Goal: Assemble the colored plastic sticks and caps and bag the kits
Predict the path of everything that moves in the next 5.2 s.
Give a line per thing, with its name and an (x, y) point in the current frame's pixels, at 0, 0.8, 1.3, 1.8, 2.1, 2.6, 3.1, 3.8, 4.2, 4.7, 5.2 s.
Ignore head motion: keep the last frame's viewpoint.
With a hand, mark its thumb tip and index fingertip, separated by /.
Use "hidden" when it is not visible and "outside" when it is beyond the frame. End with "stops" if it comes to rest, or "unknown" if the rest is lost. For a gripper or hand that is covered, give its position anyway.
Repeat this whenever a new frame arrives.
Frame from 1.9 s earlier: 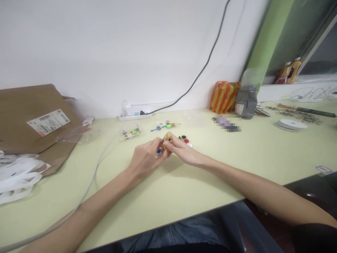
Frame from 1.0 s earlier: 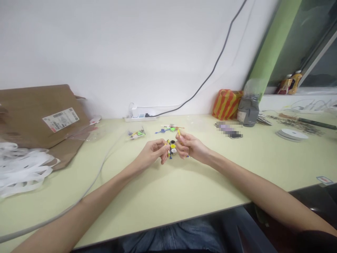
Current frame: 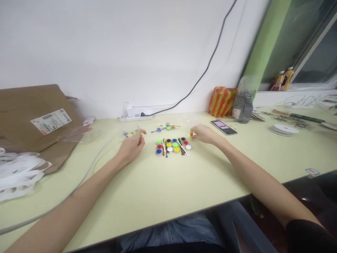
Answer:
yellow plastic stick: (194, 134) (193, 140) (193, 139) (192, 138) (198, 128) (194, 131) (181, 127) (193, 135) (200, 140) (201, 144) (198, 142)
left hand: (144, 140)/(147, 136) (144, 144)/(146, 143) stops
right hand: (192, 137)/(191, 137) (194, 149)/(195, 148) (190, 148)/(194, 147) (189, 145)/(191, 146) (194, 133)/(194, 134) (193, 133)/(193, 137) (180, 128)/(179, 129) (184, 119)/(184, 126) (196, 134)/(195, 133) (199, 143)/(199, 143) (199, 142)/(198, 142)

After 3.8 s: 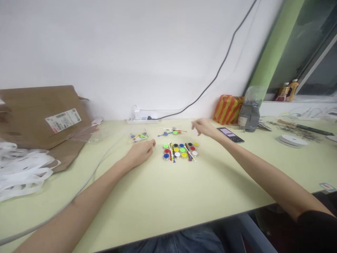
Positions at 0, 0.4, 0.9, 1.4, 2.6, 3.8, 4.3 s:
yellow plastic stick: (200, 141) (207, 146) (209, 150) (205, 148) (201, 151) stops
blue plastic stick: (162, 135) (162, 135) (162, 135) (162, 135) (162, 135) (170, 141) (171, 141)
blue plastic cap: (165, 134) (165, 134) (165, 134) (165, 134) (165, 134) (170, 147) (170, 146)
left hand: (151, 148)/(155, 147) (151, 147)/(154, 146) (150, 148)/(154, 146) (150, 147)/(154, 146) (150, 148)/(154, 146) (172, 151)/(171, 149) (167, 151)/(170, 146)
right hand: (191, 124)/(191, 131) (203, 140)/(201, 139) (206, 149)/(206, 149) (206, 148)/(205, 148) (184, 131)/(185, 134) (171, 145)/(172, 149) (171, 147)/(171, 146)

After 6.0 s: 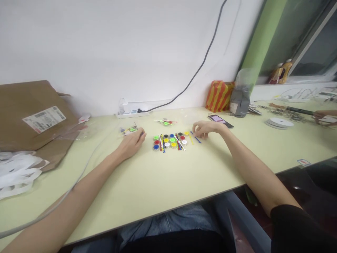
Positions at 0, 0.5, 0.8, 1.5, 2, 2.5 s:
blue plastic cap: (145, 136) (144, 136) (144, 136) (153, 136) (159, 141) (168, 132)
left hand: (146, 135)/(144, 138) (146, 136)/(145, 139) (147, 137)/(146, 139) (156, 138)/(156, 136) (163, 145)/(158, 143) (162, 144)/(158, 129)
right hand: (192, 138)/(195, 133) (191, 138)/(197, 137) (189, 137)/(197, 138) (172, 130)/(174, 135) (159, 140)/(160, 142) (169, 133)/(169, 134)

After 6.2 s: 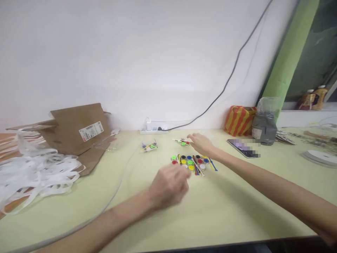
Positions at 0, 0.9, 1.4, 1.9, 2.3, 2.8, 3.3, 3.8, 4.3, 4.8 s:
green plastic stick: (180, 142) (172, 149) (176, 152) (176, 156) (190, 144) (214, 154) (215, 159) stops
green plastic cap: (183, 144) (174, 152) (177, 154) (173, 155) (171, 155) (166, 151) (165, 150) (169, 156) (176, 158) (211, 161)
left hand: (182, 171)/(185, 171) (172, 160)/(173, 158) (177, 160)/(177, 152) (175, 161)/(176, 164) (174, 158)/(175, 156) (167, 153)/(168, 152) (167, 153)/(167, 151) (172, 159)/(169, 155) (178, 165)/(173, 157) (159, 156)/(162, 152)
right hand: (193, 143)/(189, 140) (174, 154)/(178, 157) (176, 157)/(179, 159) (176, 159)/(179, 161) (191, 148)/(195, 151) (216, 155)/(218, 158) (218, 161)/(219, 164) (208, 149)/(209, 153) (180, 158)/(179, 158) (214, 164)/(213, 163)

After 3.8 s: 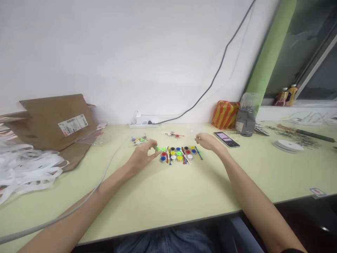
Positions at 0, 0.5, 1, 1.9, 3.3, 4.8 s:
green plastic cap: (158, 149) (164, 150) (198, 152) (196, 155) stops
red plastic stick: (180, 136) (180, 136) (180, 136) (180, 136) (180, 136) (171, 140)
red plastic cap: (177, 136) (177, 136) (177, 136) (177, 136) (177, 136) (171, 144)
left hand: (161, 152)/(158, 148) (166, 157)/(161, 150) (148, 149)/(151, 146) (149, 154)/(152, 152) (150, 153)/(151, 152) (171, 152)/(169, 143)
right hand: (195, 142)/(196, 145) (168, 150)/(167, 150) (200, 155)/(199, 155) (200, 150)/(201, 151) (197, 148)/(200, 147) (173, 143)/(173, 143)

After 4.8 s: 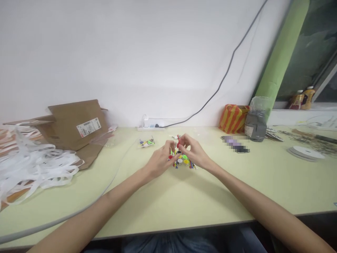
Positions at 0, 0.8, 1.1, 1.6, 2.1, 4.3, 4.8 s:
red plastic stick: (179, 143) (185, 149) (207, 142) (210, 152) (210, 157) (207, 157) (207, 157)
red plastic cap: (179, 146) (173, 158) (167, 152) (167, 150) (166, 151) (209, 152) (209, 152)
left hand: (179, 154)/(177, 145) (173, 159)/(174, 160) (170, 154)/(167, 155) stops
right hand: (180, 145)/(180, 145) (183, 152)/(188, 154) (207, 146)/(208, 147) (207, 150)/(211, 156) (205, 150)/(208, 155) unknown

